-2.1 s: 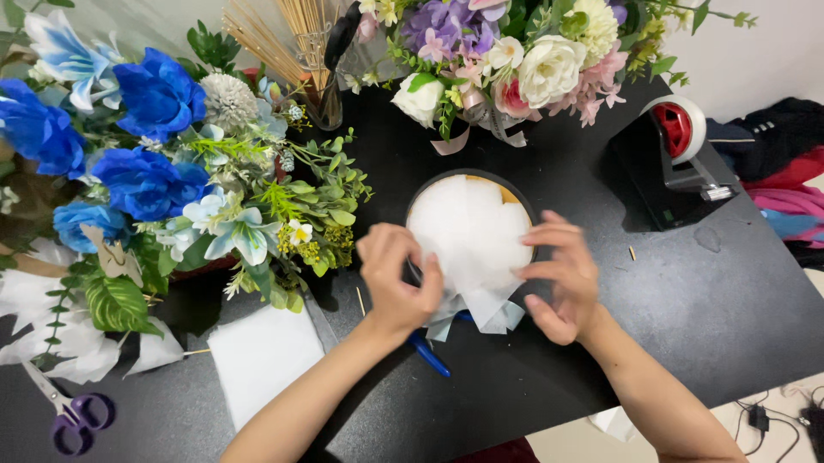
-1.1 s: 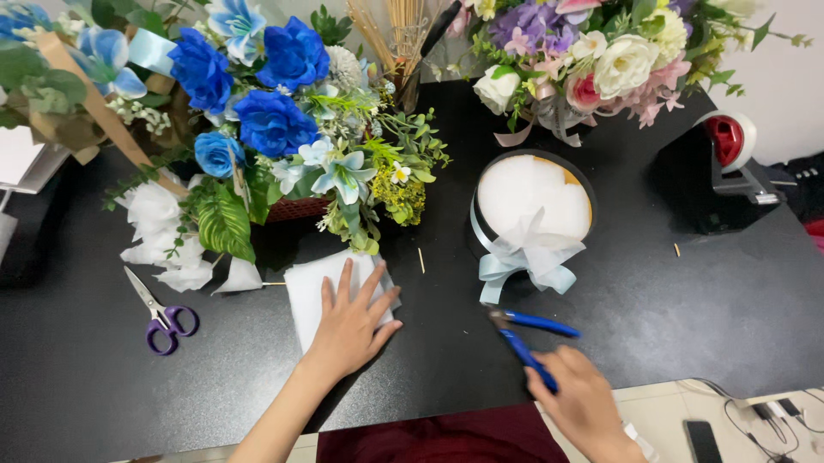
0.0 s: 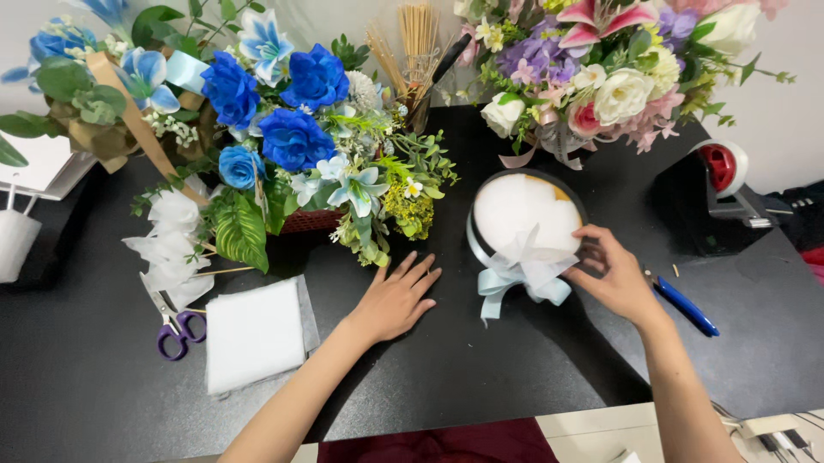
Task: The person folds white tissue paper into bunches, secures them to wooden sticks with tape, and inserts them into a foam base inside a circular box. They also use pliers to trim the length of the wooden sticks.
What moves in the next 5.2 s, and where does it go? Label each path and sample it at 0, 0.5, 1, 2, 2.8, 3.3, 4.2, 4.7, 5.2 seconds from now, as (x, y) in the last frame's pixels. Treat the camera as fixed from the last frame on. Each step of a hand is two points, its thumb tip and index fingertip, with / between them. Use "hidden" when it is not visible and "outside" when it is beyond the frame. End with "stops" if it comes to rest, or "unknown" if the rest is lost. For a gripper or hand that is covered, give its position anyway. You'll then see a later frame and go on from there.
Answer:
round black box with white foam and blue bow: (527, 225) (474, 258) (420, 280) stops
white tissue bunch on a stick: (532, 261) (491, 305) (447, 326) (449, 334) (449, 334) (449, 334) (459, 347) (442, 340) (441, 340)
white tissue bunch on a stick: (180, 283) (180, 283) (180, 283) (139, 296) (417, 347) (459, 302) (528, 292) (512, 310) (517, 334)
left hand: (433, 301)/(438, 272) (367, 438)/(352, 383) outside/(100, 459) (91, 305)/(88, 307) (384, 333)/(371, 323) (428, 300)/(422, 268) (440, 328)/(438, 324) (416, 325)/(419, 323) (419, 331)/(425, 329)
right hand: (566, 273)/(576, 235) (529, 296)/(527, 265) (487, 314)/(482, 282) (487, 315)/(480, 267) (446, 348)/(444, 327) (432, 312)/(440, 282) (504, 297)/(510, 297) (484, 314)/(494, 313) (510, 315)/(489, 316)

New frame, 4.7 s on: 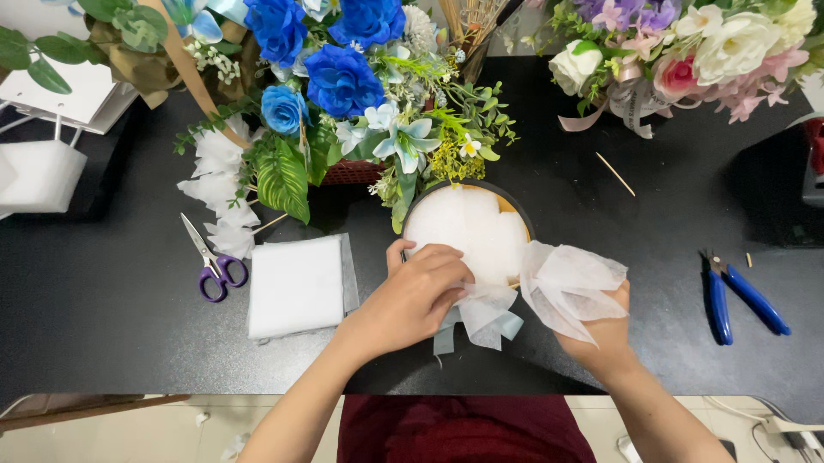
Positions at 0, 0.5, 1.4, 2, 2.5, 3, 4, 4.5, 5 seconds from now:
white tissue bunch on a stick: (485, 310) (484, 311) (483, 318) (483, 319) (477, 320) (470, 320) (472, 322) (473, 324) (460, 298)
white tissue bunch on a stick: (570, 287) (573, 313) (567, 303) (555, 317) (528, 314) (521, 319) (514, 316) (519, 323) (516, 313)
left hand: (462, 293)/(466, 292) (466, 300)/(471, 298) (466, 299)/(469, 303) (467, 299)/(468, 304) (468, 297)/(469, 304) (473, 322)/(480, 305) (478, 309)/(482, 310) (466, 290)/(460, 264) (519, 331)/(492, 320)
right hand: (539, 289)/(549, 289) (568, 292)/(542, 291) (524, 314)/(535, 302) (521, 344)/(523, 310) (487, 311)/(503, 308) (497, 317)/(506, 311) (499, 313)/(512, 312) (512, 331)/(508, 316) (524, 312)/(526, 304)

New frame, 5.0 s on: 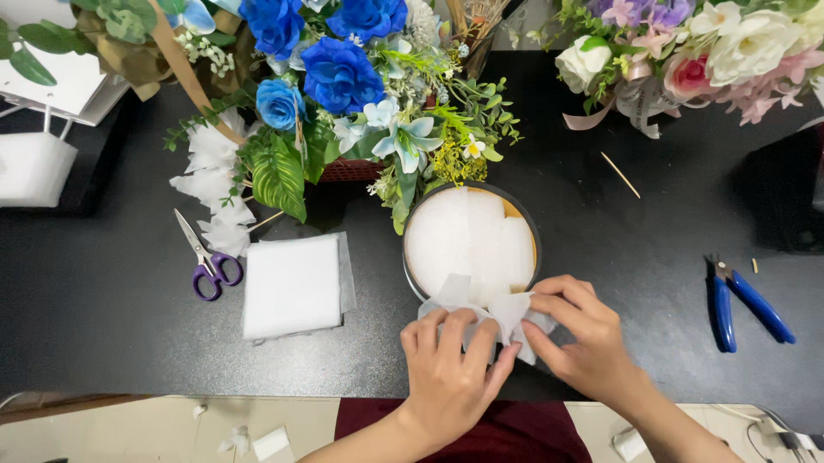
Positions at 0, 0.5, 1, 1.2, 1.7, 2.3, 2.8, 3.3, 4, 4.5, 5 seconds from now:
white tissue bunch on a stick: (457, 302) (458, 293) (455, 292) (456, 290) (458, 290) (456, 291) (468, 312) (425, 285) (423, 261) stops
white tissue bunch on a stick: (515, 319) (504, 324) (508, 331) (511, 327) (515, 307) (501, 308) (525, 322) (459, 330) (424, 321) (424, 321) (434, 313)
white tissue bunch on a stick: (227, 230) (227, 230) (227, 230) (227, 230) (227, 230) (227, 230) (227, 230) (227, 230) (301, 328) (574, 372) (541, 281)
left hand: (518, 339)/(490, 327) (483, 332)/(477, 344) (497, 333)/(487, 332) (510, 341)/(489, 331) (491, 331)/(482, 329) (459, 327)/(479, 323) (386, 317)/(386, 308) (216, 261)/(194, 250) (294, 357)/(302, 329) (473, 417)/(477, 418) (430, 323)/(430, 277)
right hand: (523, 318)/(525, 310) (522, 315)/(522, 316) (525, 320)/(515, 329) (531, 339)/(519, 333) (520, 341)/(521, 344) (494, 312)/(487, 287) (580, 306)/(600, 223) (522, 309)/(517, 296) (531, 338)/(542, 322) (541, 348)/(528, 327) (499, 300)/(496, 296)

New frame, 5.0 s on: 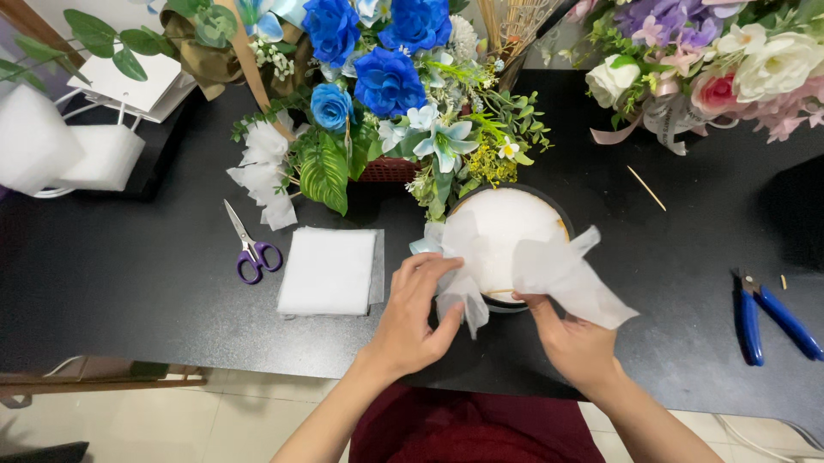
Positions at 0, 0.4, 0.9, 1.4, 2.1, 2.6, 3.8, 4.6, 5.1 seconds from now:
white tissue bunch on a stick: (463, 298) (476, 301) (482, 301) (467, 307) (470, 308) (476, 302) (462, 303) (458, 281) (458, 289)
white tissue bunch on a stick: (566, 275) (555, 283) (584, 291) (530, 288) (537, 305) (534, 347) (499, 318) (493, 305) (483, 308)
left hand: (460, 307)/(461, 265) (471, 299)/(474, 289) (488, 303)/(471, 292) (475, 296)/(472, 289) (483, 291)/(475, 285) (476, 290)/(469, 279) (472, 287)/(469, 276) (466, 313)/(474, 300) (473, 331)/(490, 310)
right hand: (525, 291)/(523, 287) (528, 299)/(534, 274) (548, 297)/(560, 267) (540, 289)/(542, 313) (522, 304)/(525, 316) (515, 309)/(519, 314) (498, 300)/(495, 303) (511, 316)/(499, 293) (493, 302)/(484, 271)

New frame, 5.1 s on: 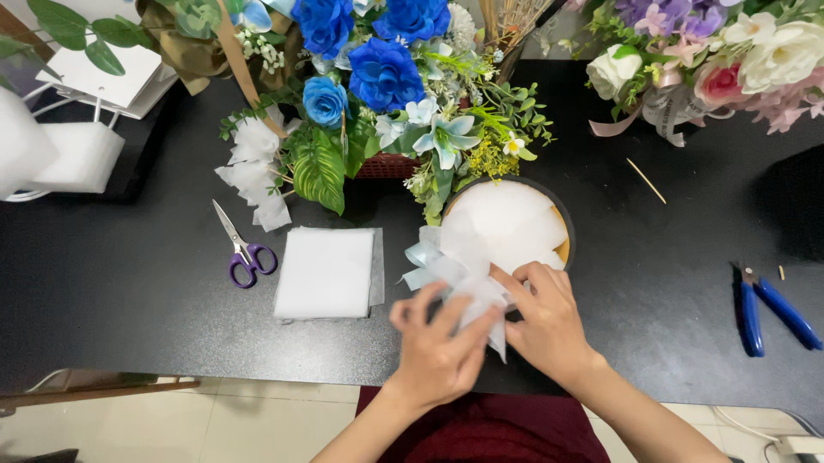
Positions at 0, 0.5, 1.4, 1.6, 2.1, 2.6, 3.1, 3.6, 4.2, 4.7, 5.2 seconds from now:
white tissue bunch on a stick: (489, 309) (509, 305) (469, 282) (478, 283) (478, 283) (478, 283) (478, 283) (478, 283) hidden hidden hidden
white tissue bunch on a stick: (268, 208) (268, 208) (268, 208) (265, 204) (382, 335) (537, 376) (585, 307) (535, 304) (514, 311) (494, 310) (484, 306)
left hand: (480, 332)/(497, 311) (437, 329)/(457, 310) (274, 215)/(246, 212) (266, 208)/(257, 208) (353, 354)/(363, 362) (513, 402)/(509, 398) (527, 354)/(507, 331) (512, 346)/(498, 315) (505, 345)/(484, 303) (503, 345)/(487, 306) (495, 340)/(487, 312)
right hand: (497, 301)/(489, 270) (534, 356)/(524, 320) (528, 301)/(528, 294) (530, 309)/(532, 298) (548, 351)/(561, 323) (530, 371)/(552, 395) (581, 316)/(581, 291) (531, 297)/(535, 295) (518, 302)/(524, 299) (507, 292)/(509, 312) (528, 303)/(506, 294)

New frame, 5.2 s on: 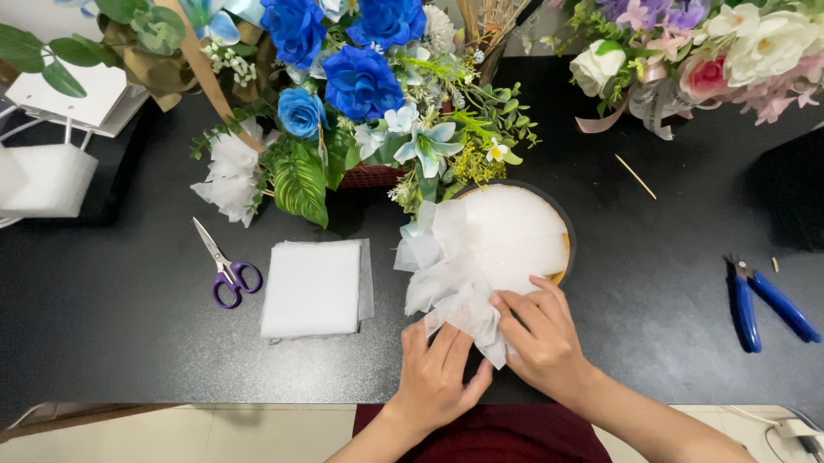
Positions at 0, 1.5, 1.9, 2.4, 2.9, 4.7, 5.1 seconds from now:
round black box with white foam and blue bow: (509, 242) (509, 242) (509, 242) (509, 242) (509, 248) (517, 259) (517, 259)
white tissue bunch on a stick: (474, 318) (492, 308) (487, 318) (491, 304) (491, 312) stops
white tissue bunch on a stick: (227, 192) (227, 192) (227, 192) (227, 192) (227, 192) (444, 363) (545, 403)
left hand: (485, 354)/(476, 325) (503, 354)/(487, 329) (502, 383)/(509, 360) (399, 367)/(398, 358) (226, 248)/(200, 233) (471, 413)/(447, 407) outside/(522, 451)
right hand: (518, 314)/(496, 306) (522, 310)/(511, 310) (505, 328)/(502, 271) (483, 377)/(482, 336) (549, 315)/(554, 283) (552, 409)/(566, 371) (543, 400)/(543, 399)

